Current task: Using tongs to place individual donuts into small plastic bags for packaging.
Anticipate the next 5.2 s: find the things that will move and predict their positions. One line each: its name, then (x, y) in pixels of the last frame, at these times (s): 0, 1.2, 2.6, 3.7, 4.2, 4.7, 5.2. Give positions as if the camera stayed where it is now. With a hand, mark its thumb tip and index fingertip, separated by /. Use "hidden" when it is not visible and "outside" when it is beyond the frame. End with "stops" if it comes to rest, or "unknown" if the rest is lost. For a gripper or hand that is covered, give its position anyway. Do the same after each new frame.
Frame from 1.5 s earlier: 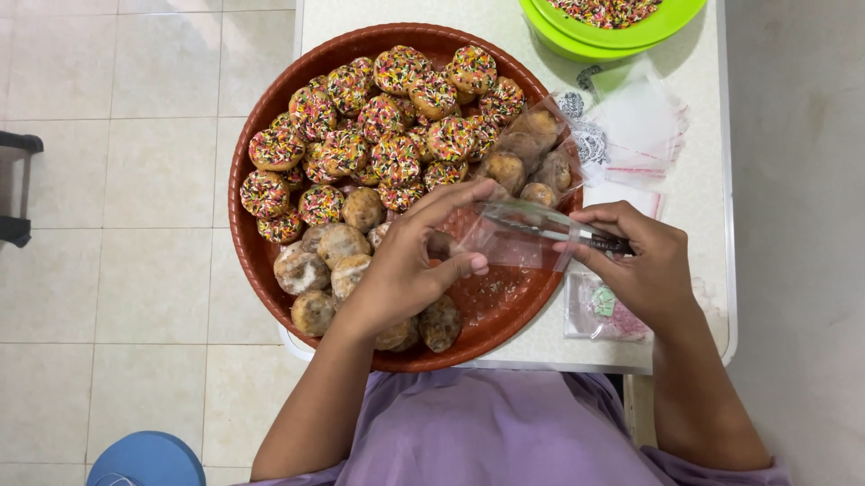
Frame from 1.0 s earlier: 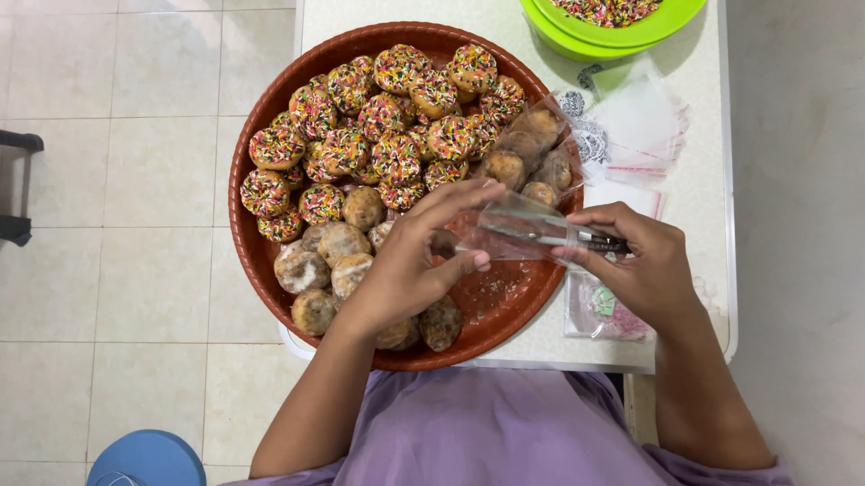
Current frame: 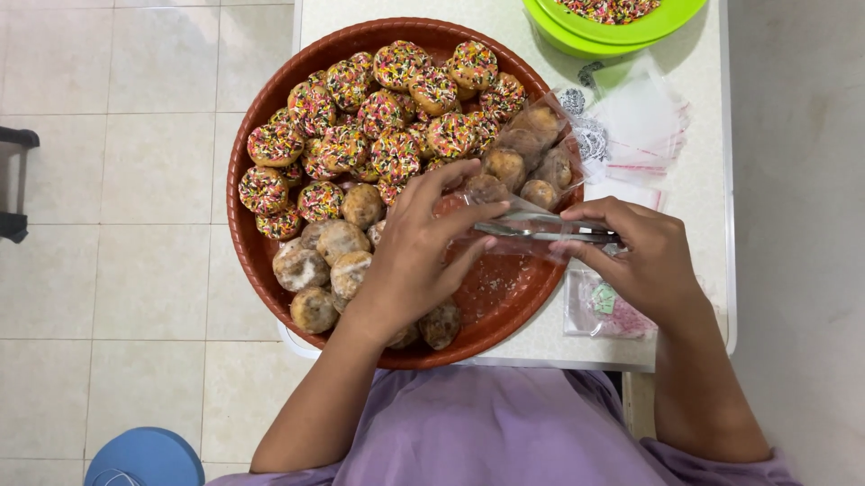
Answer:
metal tongs with black handle: (547, 231) (496, 258) (517, 249) (519, 235) (577, 225) (570, 223) (561, 222)
small clear plastic bag: (514, 229) (298, 208) (333, 206) (424, 206) (435, 212) (447, 215) (450, 214)
golden sugar-glazed donut: (350, 274) (350, 274) (457, 240) (459, 233) (502, 214) (497, 212) (490, 212)
left hand: (489, 236)/(505, 204) (267, 209)/(263, 197) (304, 210)/(301, 196) (390, 213)/(391, 188) (399, 217)/(401, 192) (411, 219)/(414, 190) (417, 217)/(418, 185)
right hand: (554, 248)/(567, 217) (502, 290)/(494, 232) (525, 274)/(525, 229) (530, 257)/(532, 222) (598, 255)/(595, 205) (579, 253)/(584, 203) (569, 245)/(584, 198)

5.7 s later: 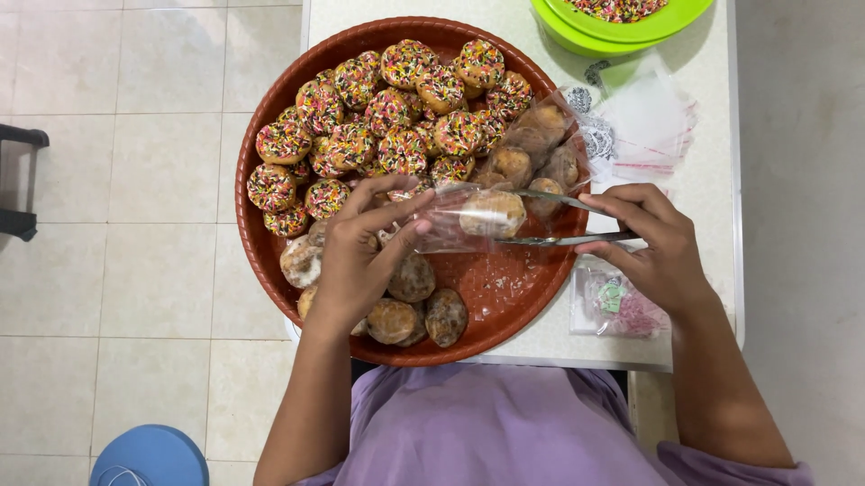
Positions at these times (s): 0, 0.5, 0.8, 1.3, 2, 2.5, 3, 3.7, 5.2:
metal tongs with black handle: (561, 220) (554, 228) (552, 230) (552, 230) (542, 232) (542, 234) (555, 235) (593, 193) (591, 166)
small clear plastic bag: (459, 219) (463, 222) (468, 221) (476, 224) (482, 230) (482, 231) (467, 234) (464, 219) (481, 227)
golden sugar-glazed donut: (492, 215) (484, 225) (480, 224) (478, 224) (467, 230) (466, 232) (451, 233) (461, 217) (479, 228)
left hand: (429, 222)/(431, 188) (440, 232)/(440, 184) (453, 240)/(403, 142) (475, 233)/(433, 144) (493, 246)/(455, 158) (483, 244)/(454, 160) (466, 246)/(447, 177) (474, 241)/(456, 195) (483, 205)/(490, 192)
right hand: (578, 240)/(584, 192) (567, 252)/(568, 202) (565, 252)/(565, 203) (561, 252)/(561, 205) (551, 253)/(548, 206) (552, 253)/(549, 209) (577, 266)/(573, 208) (627, 209)/(544, 205) (511, 211)/(530, 198)

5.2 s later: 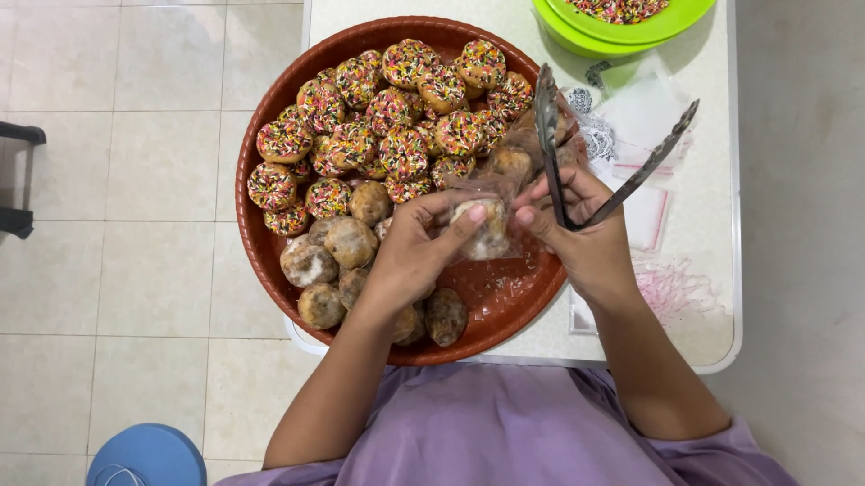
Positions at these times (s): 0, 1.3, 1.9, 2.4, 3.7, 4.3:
metal tongs with black handle: (595, 165) (612, 164) (617, 158) (608, 168) (631, 208) (632, 201)
small clear plastic bag: (484, 224) (504, 225) (498, 218) (501, 215) (553, 223) (555, 214)
golden sugar-glazed donut: (481, 225) (505, 231) (497, 222) (499, 218) (553, 226) (554, 215)
left hand: (486, 202)/(493, 189) (477, 207)/(476, 198) (461, 196)/(462, 203) (460, 193)/(462, 203) (527, 215)/(528, 216) (535, 256)/(536, 228)
right hand: (514, 209)/(532, 196) (528, 194)/(537, 191) (534, 196)/(545, 181) (535, 189)/(535, 189) (577, 228)/(576, 229) (579, 223)/(576, 225)

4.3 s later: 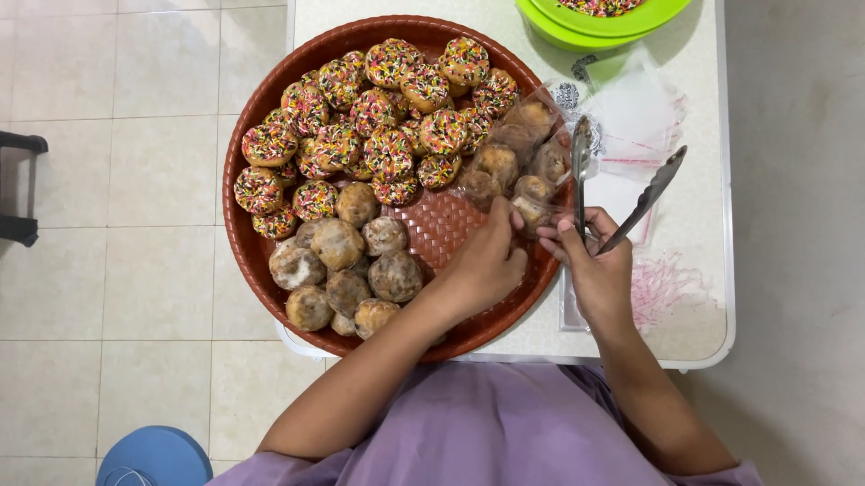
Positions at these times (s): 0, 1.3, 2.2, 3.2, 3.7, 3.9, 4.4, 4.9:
metal tongs with black handle: (615, 197) (627, 112) (778, 119) (616, 176) (597, 196) (574, 210) (549, 235) (554, 236)
small clear plastic bag: hidden (623, 198) (638, 170) (481, 227) (466, 223) (464, 223) (475, 232) (516, 235)
left hand: (518, 255)/(518, 228) (439, 258)/(456, 231) (441, 239)/(446, 205) (480, 228)/(479, 190) (467, 226)/(462, 190) (461, 227)/(461, 192) (473, 237)/(485, 200) (466, 252)/(520, 233)
right hand: (563, 221)/(560, 222) (632, 145)/(644, 153) (666, 142)/(697, 150) (533, 213)/(559, 217) (640, 203)/(571, 207) (597, 241)/(582, 220) (559, 250)/(548, 227) (550, 252)/(546, 229)

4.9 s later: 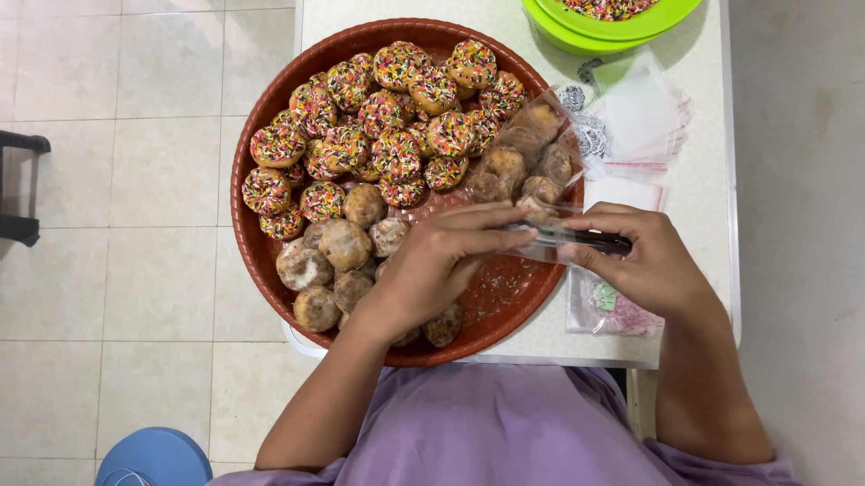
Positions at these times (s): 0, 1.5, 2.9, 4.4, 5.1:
metal tongs with black handle: (565, 236) (556, 234) (550, 215) (506, 238) (513, 263)
small clear plastic bag: (527, 235) (515, 226) (433, 202) (364, 204) (382, 198)
dark brown glazed donut: hidden hidden (398, 276) (459, 248) (461, 245)
left hand: (478, 252)/(534, 233) (498, 254)/(502, 180) (386, 197)/(394, 180) (337, 214)/(338, 194) (356, 208)/(359, 186)
right hand: (561, 252)/(556, 229) (560, 247)/(564, 208) (556, 238)/(566, 193) (525, 254)/(510, 204) (523, 293)/(528, 248)

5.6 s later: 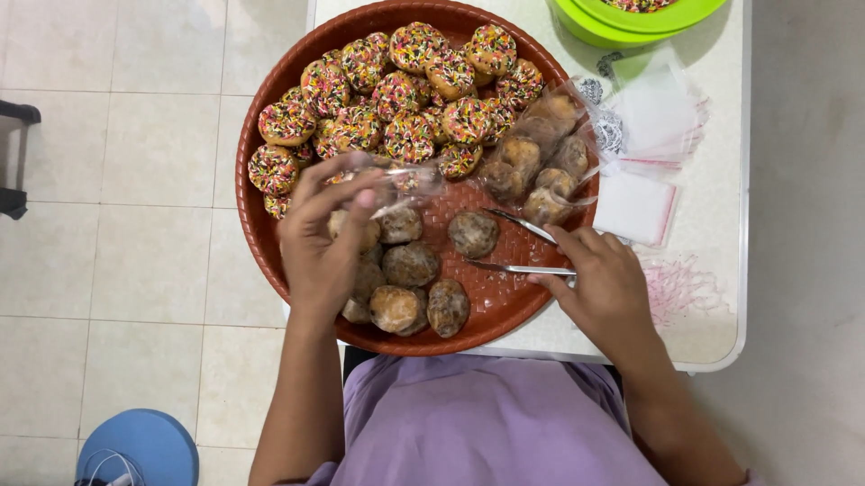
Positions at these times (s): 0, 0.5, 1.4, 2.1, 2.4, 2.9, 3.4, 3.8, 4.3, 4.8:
metal tongs with black handle: (527, 250) (534, 251) (539, 238) (555, 252) (549, 242) (539, 240) (530, 242) (475, 300) (446, 307) (539, 237)
small clear plastic bag: (399, 185) (275, 207) (259, 221) (304, 202) (474, 211) (483, 214) (394, 181) (343, 157) (403, 166) (442, 176)
orange-brown glazed donut: (393, 308) (393, 308) (393, 308) (393, 308) (393, 308) (393, 308) (393, 308) (393, 308) (398, 300) (489, 222)
round red-brown tray of donuts: (418, 178) (419, 180) (411, 187) (398, 191) stops
left hand: (372, 191)/(377, 169) (251, 227)/(251, 211) (233, 231)/(235, 212) (257, 207)/(268, 189) (445, 193)/(462, 187) (452, 206)/(474, 194) (338, 154)/(358, 132) (285, 127)/(305, 108) (347, 136)/(368, 114) (404, 148)/(422, 126)
right hand: (537, 277)/(547, 230) (540, 281)/(557, 230) (536, 274)/(551, 217) (563, 289)/(572, 224) (557, 269)/(560, 212) (537, 268)/(537, 209) (535, 271)/(537, 214) (497, 334)/(492, 268) (458, 336)/(465, 293) (542, 262)/(565, 223)

